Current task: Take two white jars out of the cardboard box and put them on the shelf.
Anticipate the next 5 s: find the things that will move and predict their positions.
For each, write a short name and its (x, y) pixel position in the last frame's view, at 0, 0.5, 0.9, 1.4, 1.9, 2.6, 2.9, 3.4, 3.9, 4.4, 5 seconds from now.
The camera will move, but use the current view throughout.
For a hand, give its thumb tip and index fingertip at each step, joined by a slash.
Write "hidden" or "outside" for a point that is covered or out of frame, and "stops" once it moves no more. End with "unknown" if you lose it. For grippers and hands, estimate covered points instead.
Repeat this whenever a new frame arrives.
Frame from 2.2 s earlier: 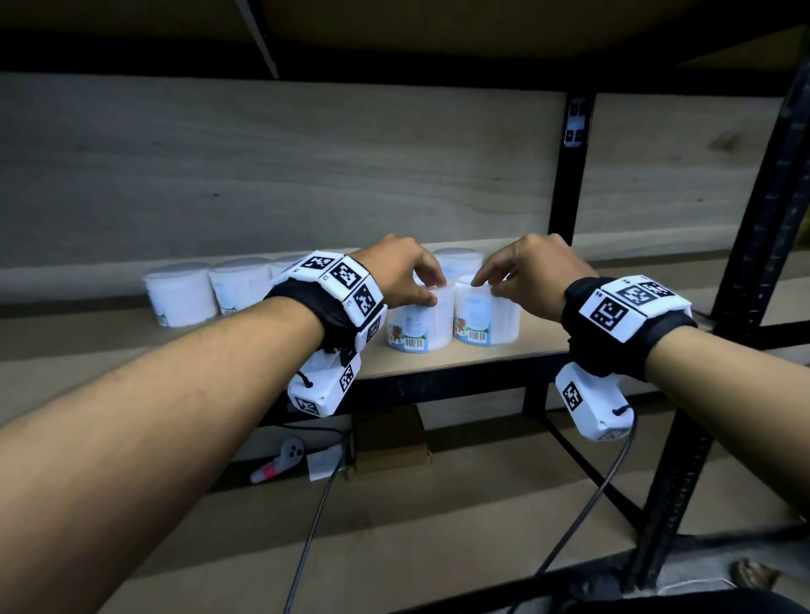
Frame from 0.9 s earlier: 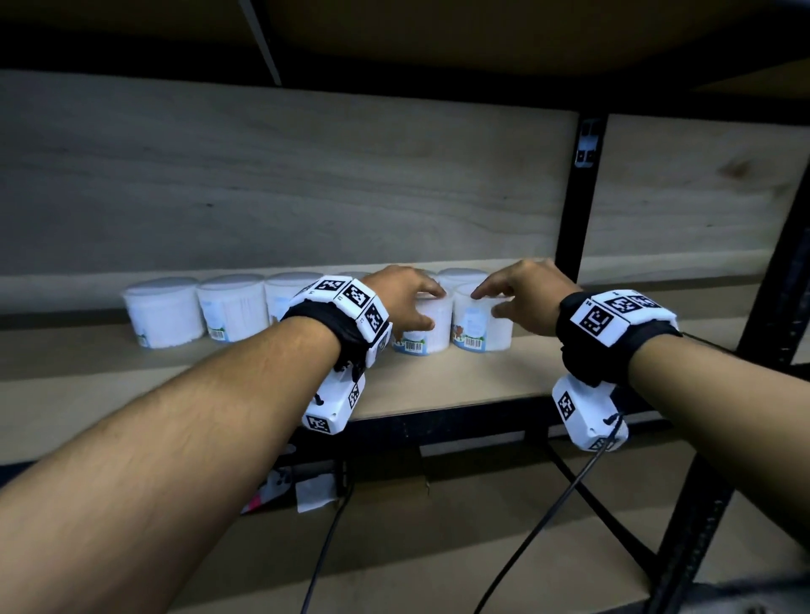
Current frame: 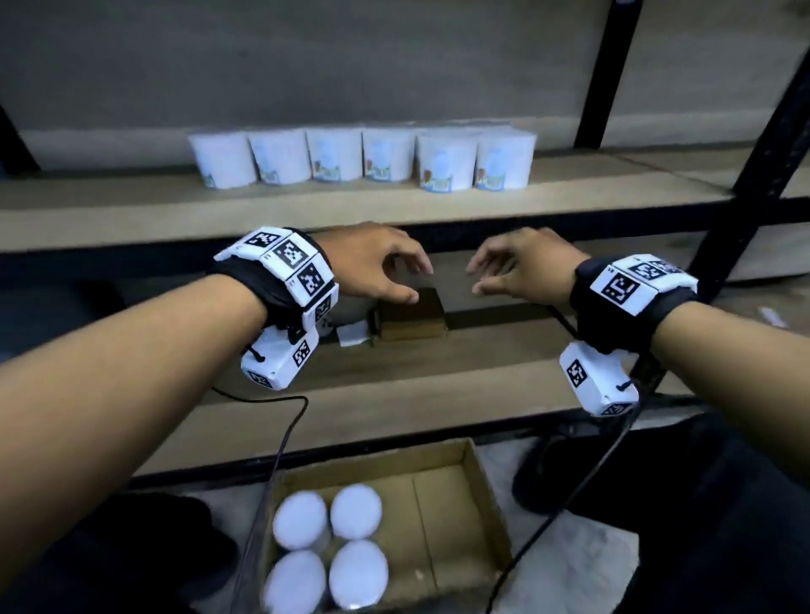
white cotton bud jar: (301, 520) (301, 520) (301, 520) (306, 518) (308, 516) (318, 507) (323, 486) (320, 448) (306, 300) (310, 193) (326, 187)
white cotton bud jar: (356, 511) (356, 511) (356, 511) (349, 503) (353, 504) (364, 495) (362, 475) (372, 433) (388, 283) (399, 185) (403, 183)
left hand: (417, 297)/(430, 273) (325, 432)/(337, 409) (298, 517)/(307, 473) (318, 536)/(325, 476) (314, 534)/(325, 488) (332, 519)/(336, 479) (340, 500)/(346, 465) (316, 471)/(341, 406) (315, 304)/(345, 250) (330, 187)/(359, 141) (344, 166)/(356, 147)
right hand: (474, 295)/(473, 277) (403, 415)/(400, 396) (361, 486)/(366, 452) (337, 529)/(343, 476) (346, 534)/(349, 486) (356, 518)/(360, 467) (354, 470)/(362, 450) (363, 447)/(364, 391) (376, 287)/(386, 218) (381, 176)/(393, 136) (377, 155)/(403, 140)

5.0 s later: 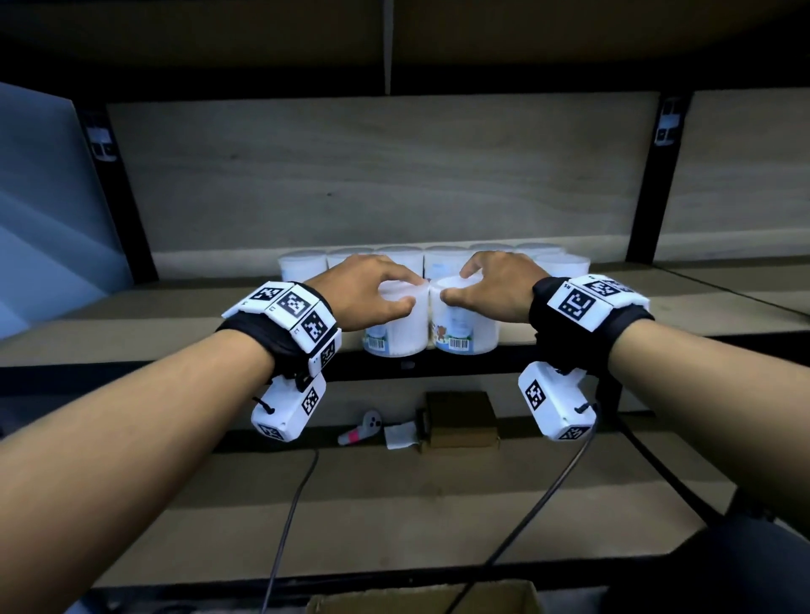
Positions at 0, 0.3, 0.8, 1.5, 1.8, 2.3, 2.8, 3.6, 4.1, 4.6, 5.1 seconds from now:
white cotton bud jar: (396, 319) (397, 320) (397, 317) (398, 294) (400, 289) (401, 286) (396, 279) stops
white cotton bud jar: (464, 315) (465, 316) (463, 316) (451, 294) (450, 288) stops
left hand: (413, 302)/(423, 283) (405, 298)/(413, 287) (398, 289)/(413, 280) (400, 273)/(410, 265) (404, 270)/(413, 261) (408, 280)/(412, 258) (400, 320)/(401, 308) (349, 613)/(362, 597) outside outside outside
right hand: (442, 292)/(464, 275) (458, 295)/(446, 278) (473, 281)/(444, 285) (460, 271)/(440, 269) (457, 268)/(442, 264) (468, 267)/(439, 261) (464, 304)/(458, 293) (425, 613)/(429, 599) outside outside outside

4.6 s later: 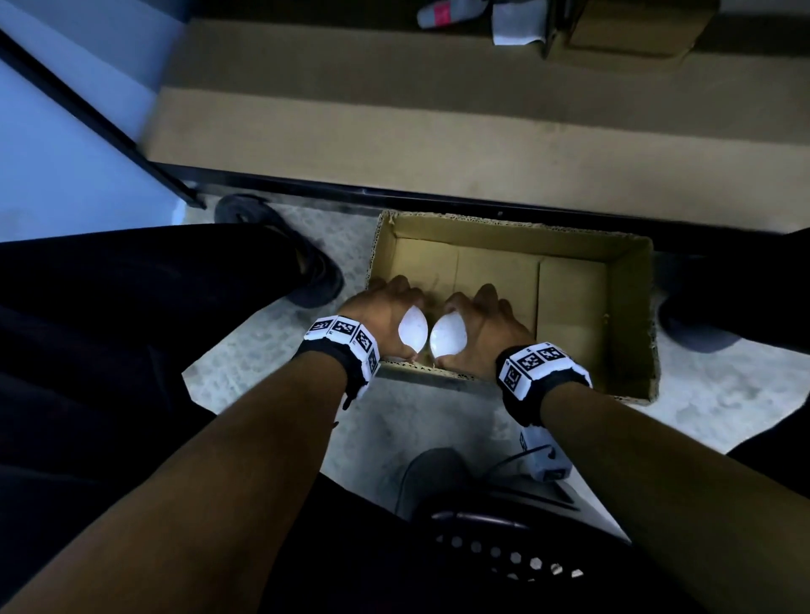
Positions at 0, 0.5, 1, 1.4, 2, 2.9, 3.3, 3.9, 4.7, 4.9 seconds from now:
white cotton bud jar: (404, 329) (422, 297) (424, 302) (432, 284) (415, 172) hidden hidden hidden hidden hidden
white cotton bud jar: (453, 335) (469, 309) (470, 307) (490, 291) (553, 187) hidden hidden hidden hidden hidden
left hand: (411, 353)/(417, 312) (433, 323)/(433, 267) (433, 329)/(435, 275) (438, 309)/(449, 245) (426, 199)/(463, 87) unknown
right hand: (440, 361)/(450, 312) (458, 326)/(482, 282) (462, 335)/(483, 277) (468, 308)/(493, 246) (519, 195)/(543, 71) unknown

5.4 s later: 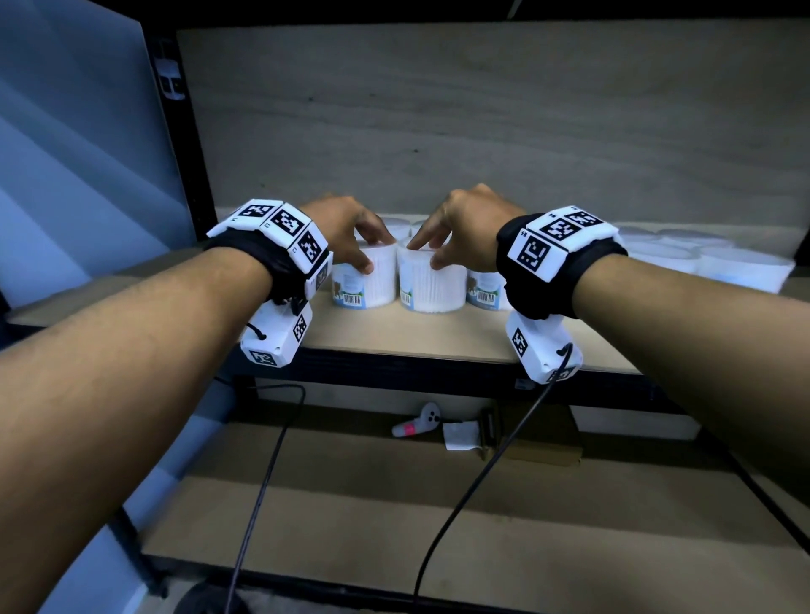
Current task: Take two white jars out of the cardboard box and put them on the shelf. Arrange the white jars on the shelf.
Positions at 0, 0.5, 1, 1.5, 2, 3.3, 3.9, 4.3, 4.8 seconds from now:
white cotton bud jar: (658, 260) (658, 260) (658, 260) (658, 260) (658, 260) (706, 297) (733, 316) stops
white cotton bud jar: (743, 272) (743, 272) (743, 272) (743, 272) (743, 272) (790, 313) outside outside outside
white cotton bud jar: (364, 273) (369, 270) (436, 219) stops
white cotton bud jar: (432, 276) (434, 274) (491, 228) stops
left hand: (367, 267)/(392, 239) (369, 275)/(387, 234) (437, 283)/(455, 243) (632, 277)/(658, 237) (696, 258)/(704, 236) (762, 278)/(741, 265) outside/(773, 274) (777, 291)/(766, 262) (795, 291)/(762, 272)
right hand: (436, 264)/(411, 243) (450, 249)/(408, 239) (552, 256)/(511, 229) (751, 281)/(699, 239) (746, 256)/(743, 224) (790, 273)/(772, 266) outside/(802, 272) outside outside/(809, 278)

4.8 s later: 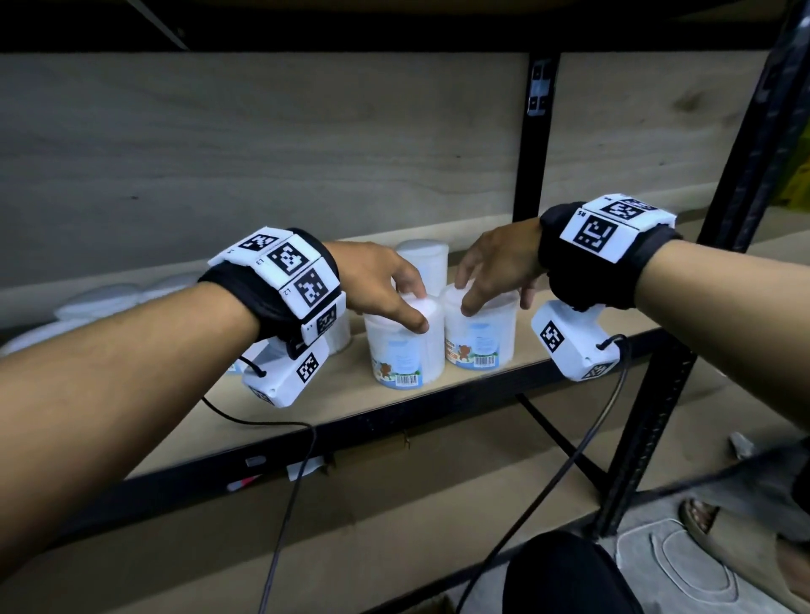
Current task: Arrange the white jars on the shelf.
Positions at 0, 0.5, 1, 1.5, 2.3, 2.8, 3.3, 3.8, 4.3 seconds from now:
white cotton bud jar: (480, 329) (480, 329) (479, 329) (479, 329) (483, 333) (483, 333) (469, 342) stops
white cotton bud jar: (218, 320) (218, 320) (218, 320) (218, 320) (218, 320) (218, 320) (218, 320) (205, 333) (204, 331)
white cotton bud jar: (335, 329) (335, 329) (335, 329) (335, 329) (335, 329) (335, 329) (335, 329) (315, 319) (317, 321)
left hand: (431, 324)/(427, 300) (450, 316)/(403, 303) (426, 324)/(435, 293) (429, 322)/(434, 297) (459, 318)/(409, 305) (460, 304)/(409, 296) (308, 279)/(303, 261) (259, 315)/(259, 280) (261, 317)/(266, 283)
right hand: (462, 312)/(463, 294) (488, 313)/(453, 301) (453, 305)/(459, 288) (457, 312)/(460, 299) (491, 316)/(463, 303) (485, 315)/(459, 303) (352, 278)/(355, 249) (298, 305)/(288, 270) (296, 312)/(281, 284)

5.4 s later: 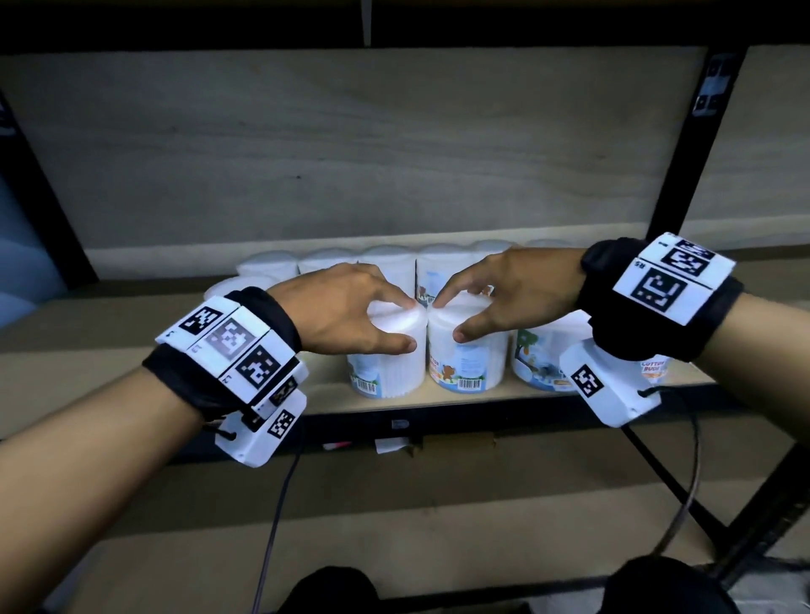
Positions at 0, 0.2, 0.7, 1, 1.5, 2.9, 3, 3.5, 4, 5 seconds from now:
white cotton bud jar: (228, 290) (228, 290) (228, 290) (228, 290) (228, 290) (228, 290) (228, 290) (228, 290) (228, 290) (234, 317)
white cotton bud jar: (329, 321) (329, 321) (329, 321) (329, 321) (329, 321) (329, 321) (329, 321) (329, 321) (329, 321) (308, 312)
left hand: (418, 341)/(421, 303) (419, 341)/(422, 299) (397, 343)/(439, 309) (417, 332)/(426, 302) (431, 322)/(409, 301) (435, 336)/(415, 310) (435, 334)/(416, 309) (434, 336)/(415, 308) (354, 304)/(345, 278) (262, 300)/(262, 264)
right hand: (450, 330)/(432, 303) (448, 331)/(433, 300) (446, 335)/(439, 310) (470, 341)/(438, 318) (497, 340)/(447, 325) (475, 342)/(450, 320) (477, 342)/(452, 318) (479, 341)/(450, 317) (382, 295)/(378, 277) (283, 301)/(285, 266)

